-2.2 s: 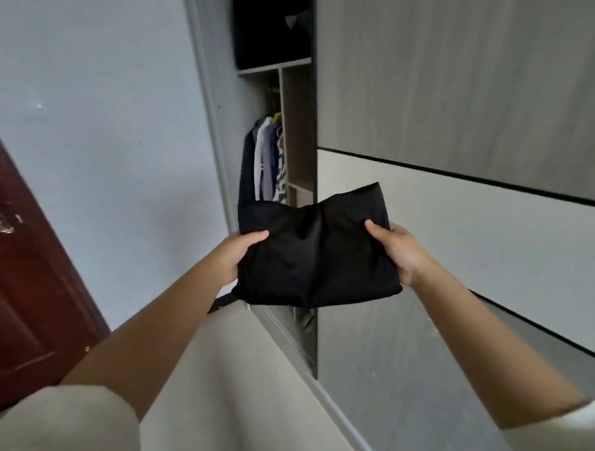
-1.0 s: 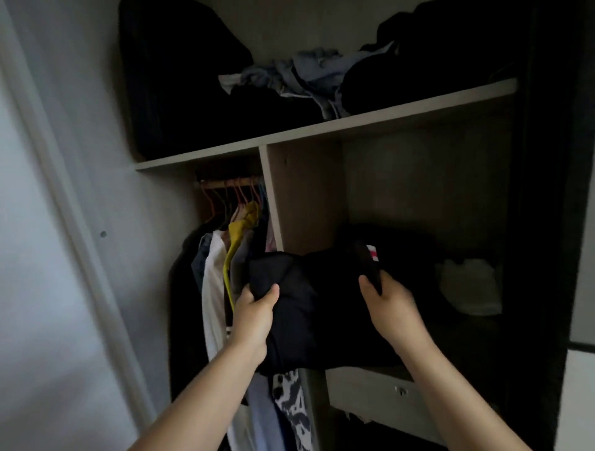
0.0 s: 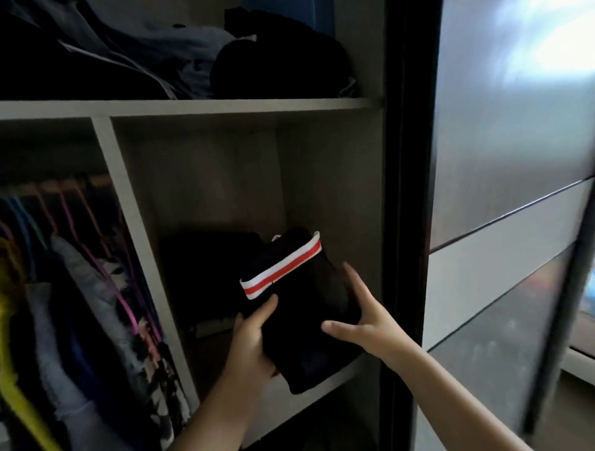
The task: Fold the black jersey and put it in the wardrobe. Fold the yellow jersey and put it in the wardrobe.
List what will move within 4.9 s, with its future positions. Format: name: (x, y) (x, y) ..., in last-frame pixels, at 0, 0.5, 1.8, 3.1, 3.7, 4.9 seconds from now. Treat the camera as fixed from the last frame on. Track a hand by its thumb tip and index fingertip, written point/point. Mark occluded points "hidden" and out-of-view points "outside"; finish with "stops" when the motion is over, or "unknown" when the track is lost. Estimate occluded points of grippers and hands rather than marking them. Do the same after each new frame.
black jersey with red and white trim: (299, 312) (295, 236) (290, 251) (312, 272) hidden hidden
left hand: (282, 297)/(287, 277) (273, 232)/(275, 238) (281, 253)/(270, 247) (494, 379)/(481, 363) outside outside
right hand: (315, 333)/(332, 262) (301, 245)/(325, 240) (296, 270)/(295, 278) outside outside outside

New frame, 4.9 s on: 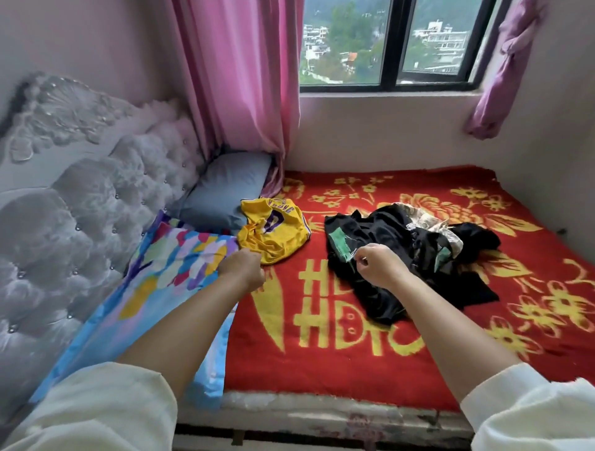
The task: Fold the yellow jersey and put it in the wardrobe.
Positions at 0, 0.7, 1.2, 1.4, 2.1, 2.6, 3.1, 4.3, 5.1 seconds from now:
yellow Lakers jersey: (273, 229) (273, 229) (273, 229) (270, 234) (282, 283) (291, 305) (288, 312) (304, 328) (306, 325)
left hand: (259, 264)/(254, 260) (211, 280)/(207, 273) (208, 291)/(199, 288) (207, 292)/(199, 288) (286, 344)/(293, 331) (276, 358)/(269, 370) (273, 328)/(272, 333) (290, 336)/(288, 339) (284, 343)/(284, 346)
right hand: (360, 259)/(355, 259) (271, 273)/(270, 274) (261, 270)/(259, 264) (259, 260)/(259, 260) (301, 339)/(304, 338) (332, 354)/(340, 352) (320, 325)/(317, 325) (342, 344)/(350, 347) (336, 315)/(342, 316)

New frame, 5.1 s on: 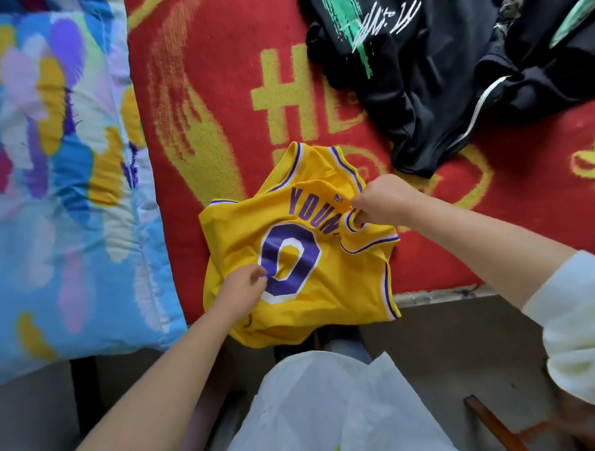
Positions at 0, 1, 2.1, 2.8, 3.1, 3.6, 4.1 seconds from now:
yellow Lakers jersey: (297, 251) (256, 261) (110, 263) hidden hidden outside (227, 346)
left hand: (263, 274)/(264, 268) (296, 231)/(300, 230) unknown
right hand: (352, 213)/(361, 204) (347, 228)/(348, 225) unknown

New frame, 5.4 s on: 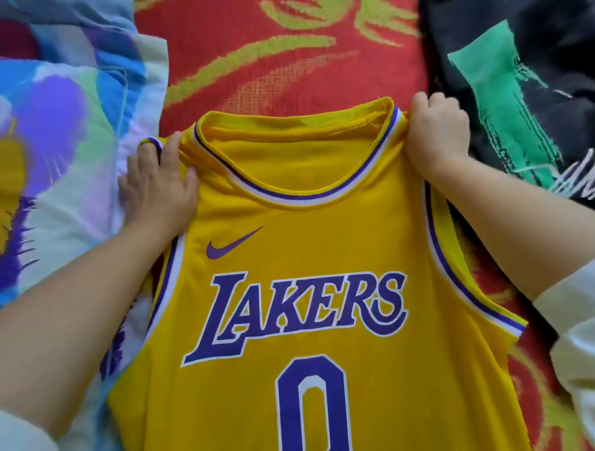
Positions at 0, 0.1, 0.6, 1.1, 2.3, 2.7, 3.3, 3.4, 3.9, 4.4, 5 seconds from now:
yellow Lakers jersey: (307, 325) (305, 326) (312, 365) (320, 406) outside hidden hidden hidden outside outside outside
left hand: (192, 165)/(169, 130) (193, 171)/(172, 136) (191, 203)/(146, 157) outside outside unknown
right hand: (427, 110)/(423, 102) (423, 108)/(421, 98) (411, 188)/(415, 151) (510, 443)/(523, 398) outside outside unknown

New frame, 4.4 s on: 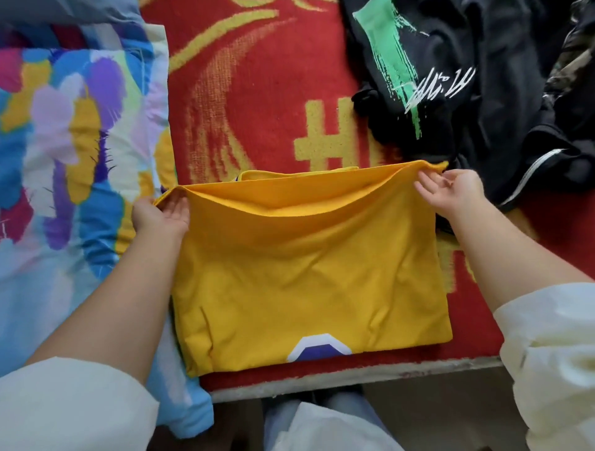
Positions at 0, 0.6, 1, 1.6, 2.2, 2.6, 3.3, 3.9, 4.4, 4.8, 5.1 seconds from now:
yellow Lakers jersey: (309, 270) (310, 272) (305, 268) (306, 264) (293, 254) (289, 243) (306, 250) (304, 253) (301, 253) (300, 250) (296, 252)
left hand: (152, 193)/(170, 189) (196, 190)/(193, 173) (174, 187)/(171, 191) (169, 182)/(165, 181) (322, 283)/(299, 262) (321, 293)/(300, 259) (196, 363)/(184, 360) (165, 373)/(159, 378) (188, 365)/(184, 378) (199, 355)/(193, 362) (184, 361)/(180, 371)
right hand: (442, 179)/(432, 171) (375, 175)/(366, 157) (384, 172)/(380, 168) (402, 151)/(410, 151) (437, 295)/(442, 306) (445, 289)/(449, 295) (299, 339)/(302, 324) (298, 346)/(307, 332) (296, 342)/(304, 315) (296, 342)/(304, 322) (287, 347)/(303, 328)

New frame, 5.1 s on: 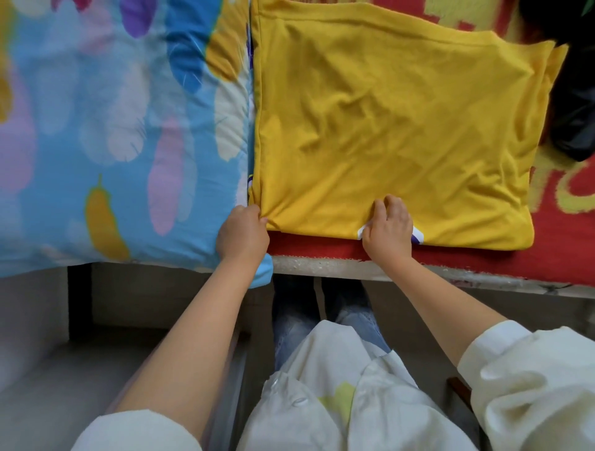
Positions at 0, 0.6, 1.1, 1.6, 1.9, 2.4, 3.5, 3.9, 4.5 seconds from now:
yellow Lakers jersey: (398, 128) (398, 131) (400, 134) (400, 130) (425, 143) (419, 159) (314, 120) (318, 131) (318, 131)
left hand: (260, 212)/(252, 223) (237, 226)/(231, 227) (262, 221)/(264, 220) (480, 152)/(476, 150) (529, 113)/(563, 108) (527, 72)/(509, 80) (277, 59)/(301, 44) (274, 141)/(281, 129) (297, 191)/(312, 154)
right hand: (369, 223)/(375, 216) (375, 222)/(381, 194) (463, 215)/(475, 201) (504, 235)/(513, 235) (495, 227)/(505, 238) (516, 231)/(551, 238) (239, 264)/(251, 234) (323, 241)/(366, 201) (373, 259)/(370, 217)

